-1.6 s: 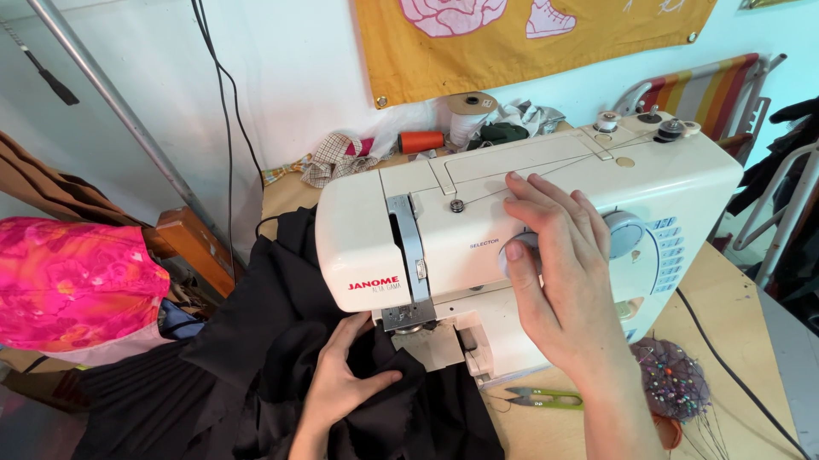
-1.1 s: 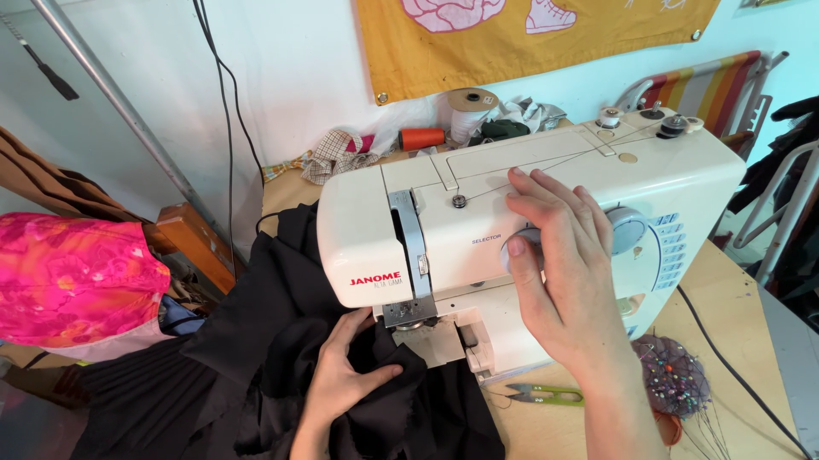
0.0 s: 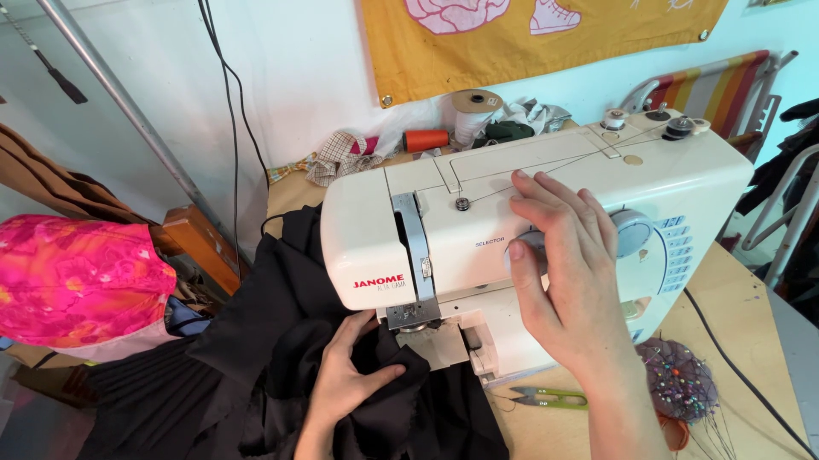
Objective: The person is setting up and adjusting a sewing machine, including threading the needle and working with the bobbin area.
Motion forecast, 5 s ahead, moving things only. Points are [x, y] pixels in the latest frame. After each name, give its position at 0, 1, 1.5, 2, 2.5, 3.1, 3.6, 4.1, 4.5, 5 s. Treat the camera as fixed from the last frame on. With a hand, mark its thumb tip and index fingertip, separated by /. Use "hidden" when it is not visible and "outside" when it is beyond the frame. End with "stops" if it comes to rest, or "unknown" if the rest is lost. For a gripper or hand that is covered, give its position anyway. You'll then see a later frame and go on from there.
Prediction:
right hand: [522, 243]/[512, 216] [521, 244]/[512, 216] [520, 245]/[511, 217] [520, 244]/[512, 216] [520, 244]/[512, 216] [521, 246]/[512, 217] [521, 244]/[512, 217] [521, 245]/[512, 216] [517, 243]/[514, 212] [530, 240]/[522, 198]

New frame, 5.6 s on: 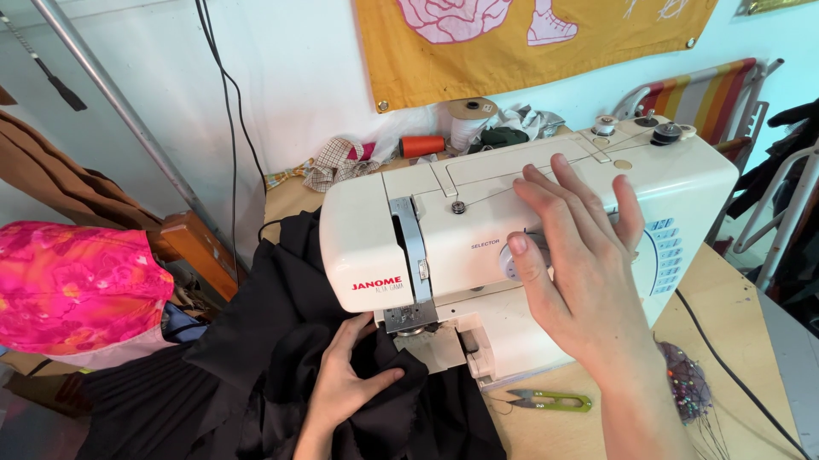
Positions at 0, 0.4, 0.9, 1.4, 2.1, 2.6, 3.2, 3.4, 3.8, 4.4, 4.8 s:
bobbin with black thread: [668, 132] [668, 132] [668, 132] [668, 132] [671, 125] [685, 133] [505, 413] [465, 433] [448, 425] [436, 411] [439, 425]
left hand: [401, 371]/[372, 309] [401, 370]/[373, 309] [401, 370]/[373, 309] [400, 369]/[373, 308] [401, 366]/[375, 308] [401, 368]/[373, 307] [383, 343]/[380, 356] [446, 420]/[453, 378] [459, 437]/[470, 395] [447, 412]/[460, 383] [451, 424]/[466, 394]
right hand: [520, 236]/[515, 196] [525, 231]/[518, 190] [527, 231]/[520, 191] [697, 144]/[692, 121] [647, 134]/[662, 138] [673, 137]/[690, 131] [497, 409]/[501, 396] [460, 430]/[466, 414] [450, 427]/[452, 412] [470, 420]/[482, 396] [555, 419]/[547, 393]

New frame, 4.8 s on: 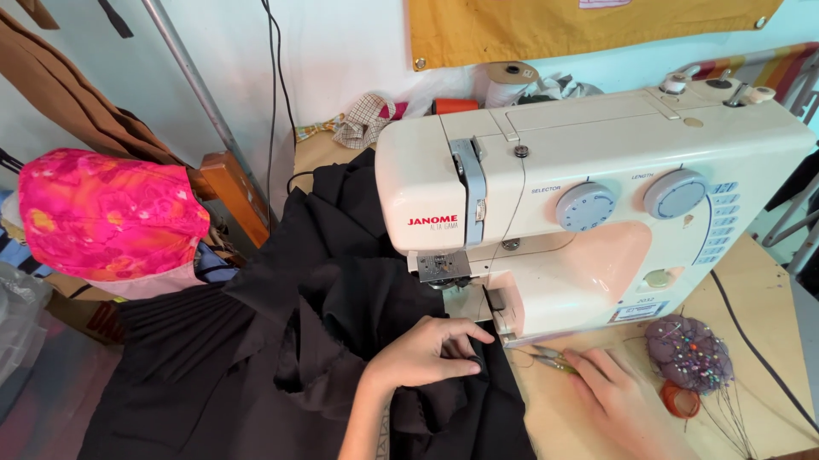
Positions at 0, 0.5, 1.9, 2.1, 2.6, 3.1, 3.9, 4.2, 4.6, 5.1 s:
green thread snips: [563, 362] [574, 358] [503, 349] [514, 351] [529, 349] [519, 351] [555, 357] [580, 364] [566, 357] [573, 352]
metal bobbin case: [511, 243] [511, 243] [511, 243] [511, 243] [511, 243] [511, 243] [511, 243] [511, 243] [511, 243] [548, 259]
left hand: [478, 369]/[494, 343] [480, 374]/[496, 349] [478, 376]/[486, 360] [473, 377]/[482, 359] [468, 371]/[471, 375] [464, 367]/[462, 373] [452, 343]/[445, 353] [450, 330]/[452, 337] [447, 315]/[452, 321] [449, 309]/[449, 315]
right hand: [574, 378]/[568, 354] [570, 370]/[564, 364] [493, 351]/[494, 354] [504, 349]/[506, 354] [514, 349]/[516, 358] [508, 356]/[503, 356] [545, 365]/[543, 362] [572, 371]/[576, 354] [560, 355]/[557, 342] [520, 255]/[503, 244]

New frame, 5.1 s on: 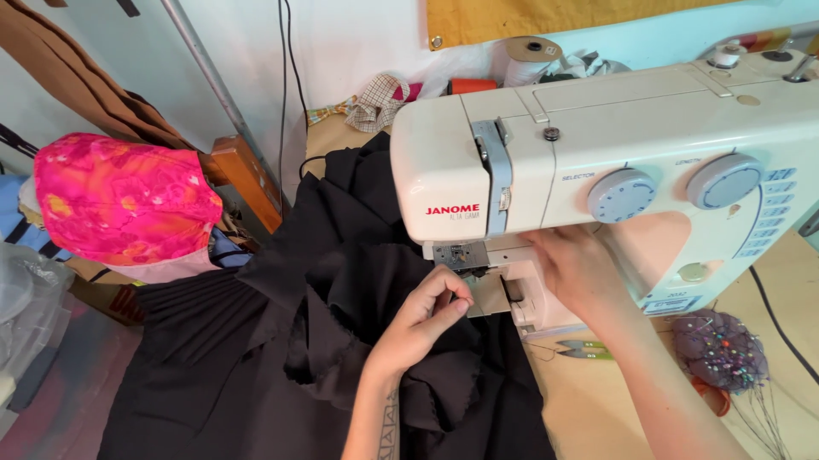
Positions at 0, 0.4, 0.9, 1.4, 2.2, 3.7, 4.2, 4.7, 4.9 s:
bobbin with black thread: hidden [459, 293] [455, 287] [454, 288] [455, 292] [480, 302] stops
green thread snips: [592, 349] [592, 349] [592, 349] [592, 349] [592, 349] [592, 349] [594, 355] [591, 343] [611, 353]
metal bobbin case: [571, 250] [611, 266] [492, 313] [480, 295] [494, 301] [562, 373] stops
left hand: [465, 300]/[466, 307] [457, 288]/[460, 290] [451, 281]/[453, 282] [449, 280]/[450, 281] [453, 284]/[453, 287] [473, 293]/[475, 296] stops
right hand: [541, 244]/[522, 232] [610, 270]/[616, 257] [495, 325]/[477, 314] [463, 304]/[464, 292] [473, 318]/[476, 299] [558, 384]/[559, 373] [580, 359]/[577, 348] [603, 348]/[597, 346] [609, 348]/[599, 348]

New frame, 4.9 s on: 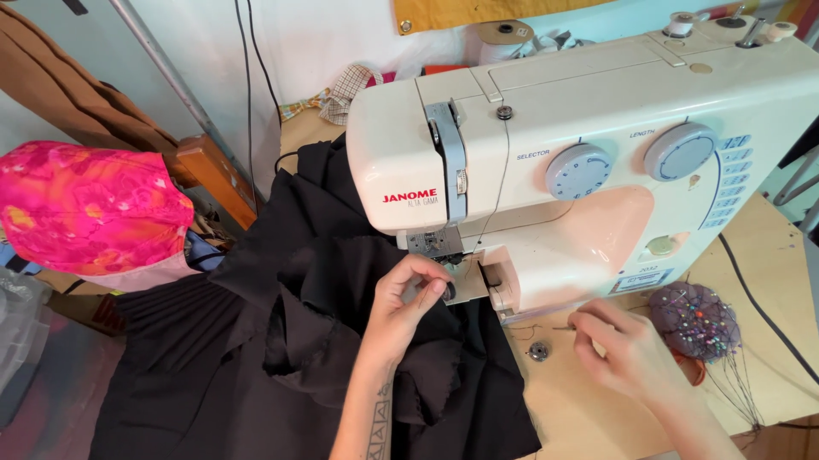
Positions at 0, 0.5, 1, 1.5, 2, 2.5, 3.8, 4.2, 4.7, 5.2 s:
bobbin with black thread: [448, 290] [456, 299] [458, 301] [455, 299] [464, 302] [456, 293] [435, 272] [445, 271] [458, 269] [470, 267]
green thread snips: [585, 332] [494, 313] [477, 310] [515, 321] [568, 323] stops
metal bobbin case: [539, 350] [539, 350] [539, 350] [539, 350] [539, 350] [539, 350] [439, 277] [454, 276] [466, 271] [473, 268]
left hand: [444, 281]/[445, 285] [455, 288]/[454, 292] [454, 290]/[454, 292] [453, 288]/[451, 291] [463, 292]/[462, 295] [454, 284]/[453, 288] [427, 266]/[427, 263] [429, 269]/[436, 272] [436, 278]/[440, 283] [441, 285]/[444, 291]
right hand: [586, 328]/[576, 328] [482, 315]/[495, 316] [461, 313]/[488, 313] [508, 318]/[517, 317] [569, 327]/[570, 323] [535, 369]/[527, 340] [437, 288]/[442, 258] [453, 285]/[458, 262] [466, 283]/[473, 262] [471, 283]/[484, 267]

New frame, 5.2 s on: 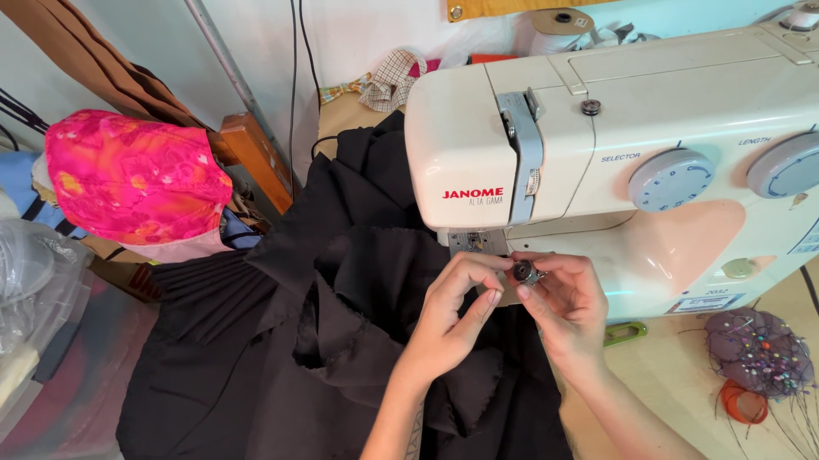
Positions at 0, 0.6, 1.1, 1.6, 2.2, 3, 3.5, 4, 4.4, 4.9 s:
bobbin with black thread: [522, 271] hidden hidden hidden hidden [509, 293] [515, 293] [516, 295] [515, 295] hidden
metal bobbin case: [526, 272] [525, 272] [507, 295] [502, 292] [504, 288] [509, 291] [514, 293] [516, 294] [515, 295] [505, 281]
left hand: [495, 289]/[497, 296] [495, 290]/[495, 297] [483, 281]/[491, 287] [457, 267]/[462, 270] [483, 280]/[482, 291] [479, 280]/[477, 289] [468, 277]/[469, 286] [447, 270]/[448, 281] [481, 287]/[491, 270] [456, 311]/[452, 306]
right hand: [522, 289]/[538, 272] [520, 289]/[532, 266] [498, 296]/[502, 274] [503, 300]/[493, 279] [507, 297]/[503, 278] [527, 285]/[516, 282] [528, 280]/[532, 291] [530, 280]/[533, 290] [528, 287]/[499, 281] [521, 284]/[508, 274]

